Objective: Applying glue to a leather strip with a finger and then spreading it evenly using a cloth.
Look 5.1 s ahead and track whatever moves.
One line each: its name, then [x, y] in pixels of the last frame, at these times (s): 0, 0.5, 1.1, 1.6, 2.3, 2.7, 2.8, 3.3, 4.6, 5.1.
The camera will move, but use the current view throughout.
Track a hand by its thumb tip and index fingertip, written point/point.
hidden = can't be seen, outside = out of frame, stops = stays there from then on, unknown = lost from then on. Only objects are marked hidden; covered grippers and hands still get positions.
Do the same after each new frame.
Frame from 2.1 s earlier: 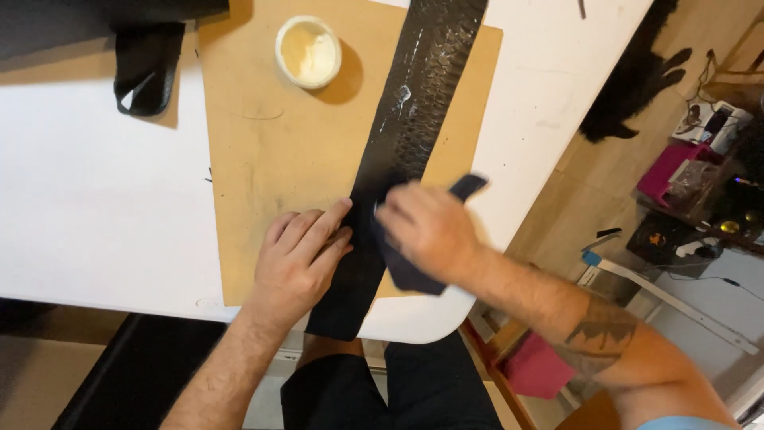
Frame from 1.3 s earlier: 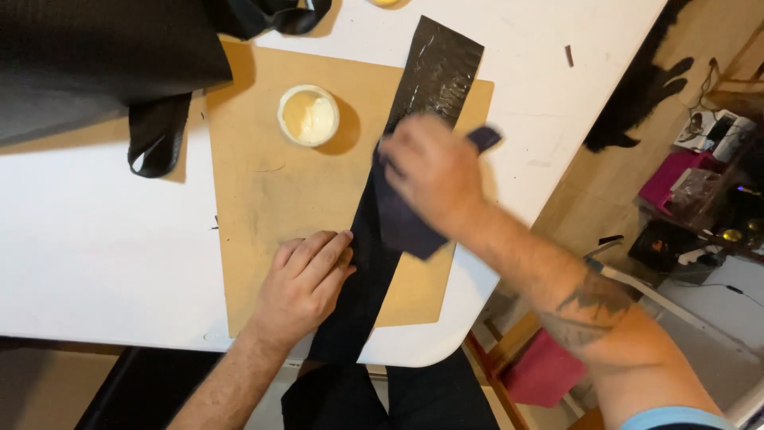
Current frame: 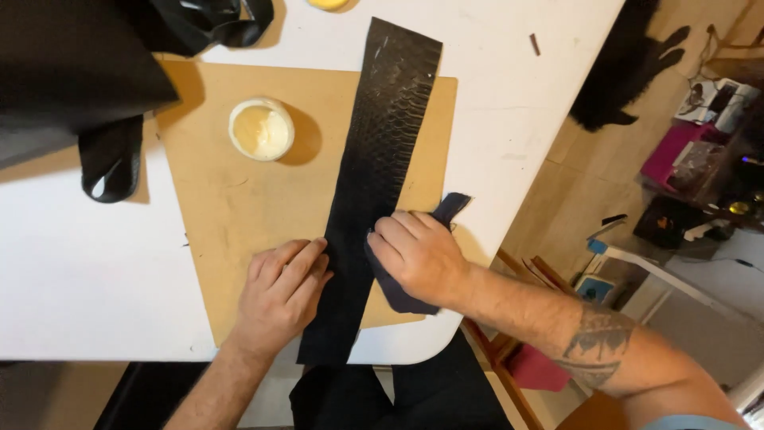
black textured leather strip: [371, 193] [371, 193] [371, 193] [371, 193] [378, 226] [372, 269] [367, 254] stops
dark navy cloth: [406, 277] [405, 152] [439, 127] [463, 102] [476, 218] [424, 245] [412, 246] [418, 241] [439, 177] [445, 156]
left hand: [326, 268]/[323, 265] [326, 266]/[322, 263] [327, 263]/[324, 262] [324, 264]/[321, 262] [381, 259]/[378, 234] [368, 284]/[357, 264] [364, 278]/[354, 262] [364, 285]/[354, 264] [369, 275]/[358, 260] [369, 274]/[357, 256]
right hand: [381, 218]/[377, 217] [382, 108]/[385, 99] [405, 43]/[404, 37] [427, 31]/[423, 27] [484, 183]/[486, 177] [379, 222]/[378, 225] [375, 188]/[379, 191] [360, 198]/[364, 198] [415, 117]/[421, 121] [400, 129]/[405, 133]

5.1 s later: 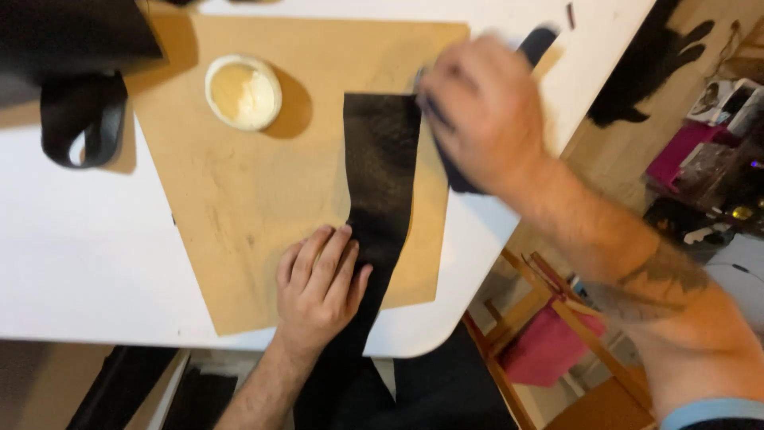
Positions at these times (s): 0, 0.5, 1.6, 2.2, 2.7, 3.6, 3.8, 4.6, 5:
dark navy cloth: [460, 143] [432, 215] [444, 227] [442, 236] [418, 206] [408, 169] [416, 212] [413, 213] [415, 193]
left hand: [369, 269]/[357, 249] [377, 271]/[361, 241] [354, 260]/[342, 164] [354, 258]/[340, 163] [351, 264]/[339, 167] [367, 262]/[330, 169] [365, 261]/[328, 170] [358, 265]/[325, 164] [361, 266]/[325, 164]
right hand: [412, 110]/[417, 116] [390, 208]/[394, 201] [390, 201]/[391, 198] [394, 216]/[398, 220] [377, 147]/[381, 147] [358, 126]/[361, 131] [355, 171]/[358, 167] [352, 177]/[358, 178] [347, 173]/[367, 177]

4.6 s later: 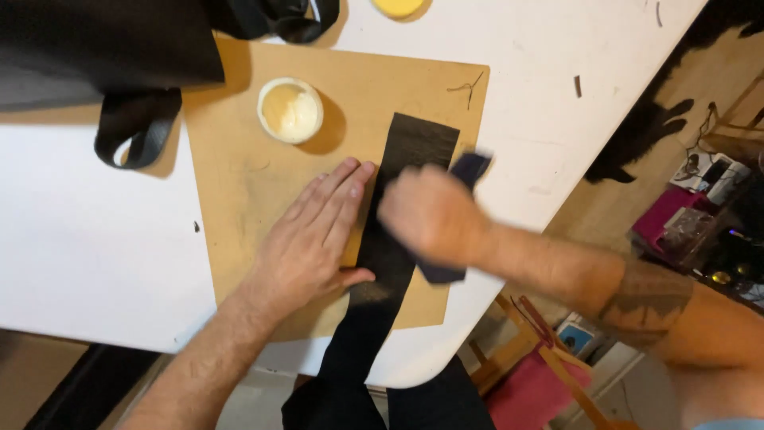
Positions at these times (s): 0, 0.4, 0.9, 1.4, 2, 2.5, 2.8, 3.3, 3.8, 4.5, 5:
dark navy cloth: [439, 236] [444, 218] [466, 214] [453, 259] [456, 223] [447, 255] [459, 236] [451, 269] [440, 223] [440, 243] [445, 185]
right hand: [387, 196]/[390, 198] [384, 192]/[399, 198] [436, 175]/[437, 170] [409, 217]/[409, 213] [412, 185]/[416, 182] [413, 212]/[412, 213] [425, 194]/[428, 199] [385, 258]/[394, 259] [380, 203]/[394, 213] [382, 194]/[390, 200] [412, 127]/[416, 132]

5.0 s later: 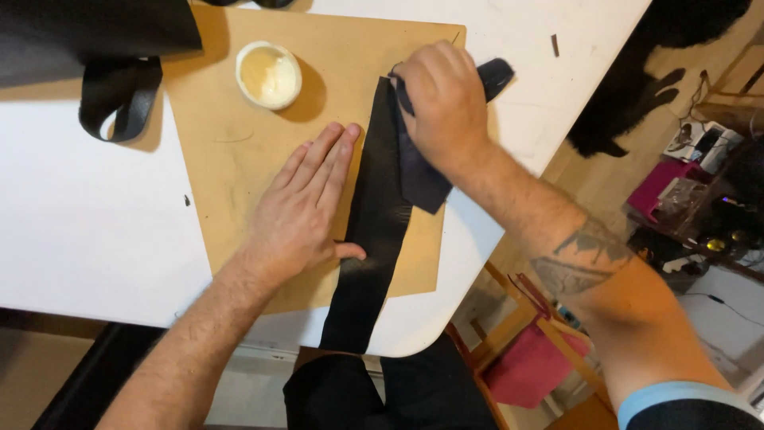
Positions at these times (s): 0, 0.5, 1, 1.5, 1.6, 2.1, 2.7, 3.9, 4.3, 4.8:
black textured leather strip: [378, 221] [378, 221] [378, 221] [389, 246] [405, 264] [480, 226] [419, 170] [428, 163] stops
dark navy cloth: [426, 155] [423, 256] [423, 322] [439, 376] [447, 373] [547, 339] [451, 306] [369, 296] [347, 290] [320, 304]
left hand: [361, 269]/[348, 147] [358, 267]/[347, 146] [362, 275]/[351, 143] [407, 143]/[405, 145] [430, 182]/[437, 181] [308, 285]/[267, 280] [263, 304]/[247, 291] [289, 285]/[262, 256] [288, 287]/[259, 258] [284, 286]/[254, 261]
right hand: [390, 99]/[395, 104] [378, 218]/[385, 223] [399, 304]/[399, 300] [436, 341]/[434, 336] [452, 336]/[449, 332] [570, 309]/[567, 302] [455, 273]/[450, 267] [354, 228]/[362, 219] [341, 243]/[349, 235] [316, 245]/[309, 241]

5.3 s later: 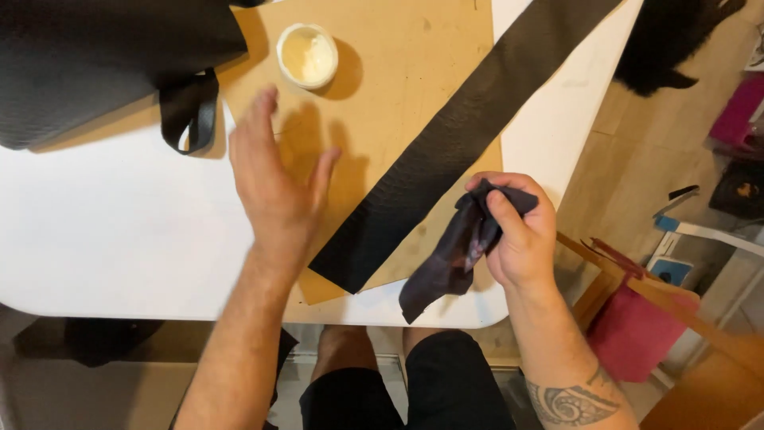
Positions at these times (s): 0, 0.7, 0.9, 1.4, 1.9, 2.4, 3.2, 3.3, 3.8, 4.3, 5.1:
dark navy cloth: [460, 245] [461, 239] [460, 238] [431, 225] [438, 231] [398, 253] [490, 159] [431, 224] [394, 249] [373, 277] [421, 270]
small open jar of cream-colored glue: [307, 56] [403, 160] [396, 171] [395, 189] [300, 158] [287, 156] stops
left hand: [336, 140]/[265, 103] [403, 158]/[381, 146] [400, 171]/[372, 161] [393, 199]/[402, 192] [324, 155]/[258, 139] [337, 269]/[328, 264] [357, 285]/[328, 273] [358, 285]/[329, 273] [356, 282]/[326, 269] [311, 290]/[308, 294] [336, 277]/[323, 282]
right hand: [492, 193]/[490, 183] [457, 204]/[468, 189] [461, 229]/[465, 177] [431, 196]/[425, 184] [444, 195]/[442, 187] [375, 227]/[366, 222] [468, 129]/[468, 117] [390, 206]/[395, 202] [353, 229]/[352, 228] [324, 264]/[322, 266] [390, 247]/[389, 250]

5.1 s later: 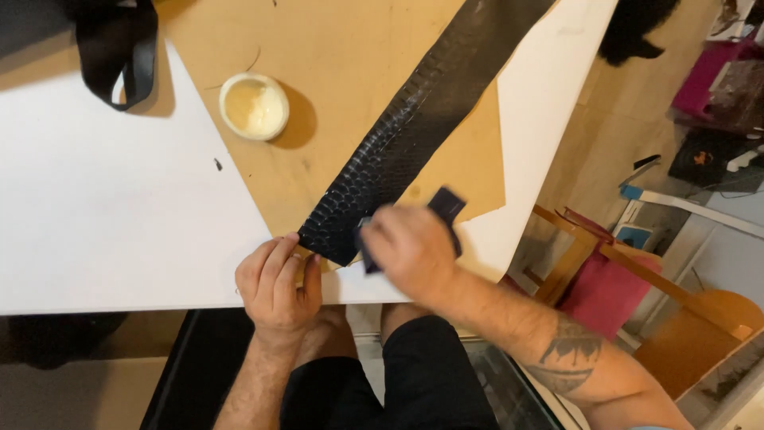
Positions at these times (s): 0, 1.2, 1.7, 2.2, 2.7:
black textured leather strip: [439, 96] [446, 86] [408, 115] stops
dark navy cloth: [412, 235] [469, 214] [372, 239] [428, 151] [400, 171]
left hand: [318, 246]/[304, 253] [318, 260]/[262, 233] [232, 327]/[208, 311] [307, 203]/[301, 199] [311, 201]/[308, 200]
right hand: [377, 212]/[377, 215] [457, 178]/[459, 168] [341, 216]/[345, 205] [370, 134]/[379, 129] [358, 139]/[358, 141]

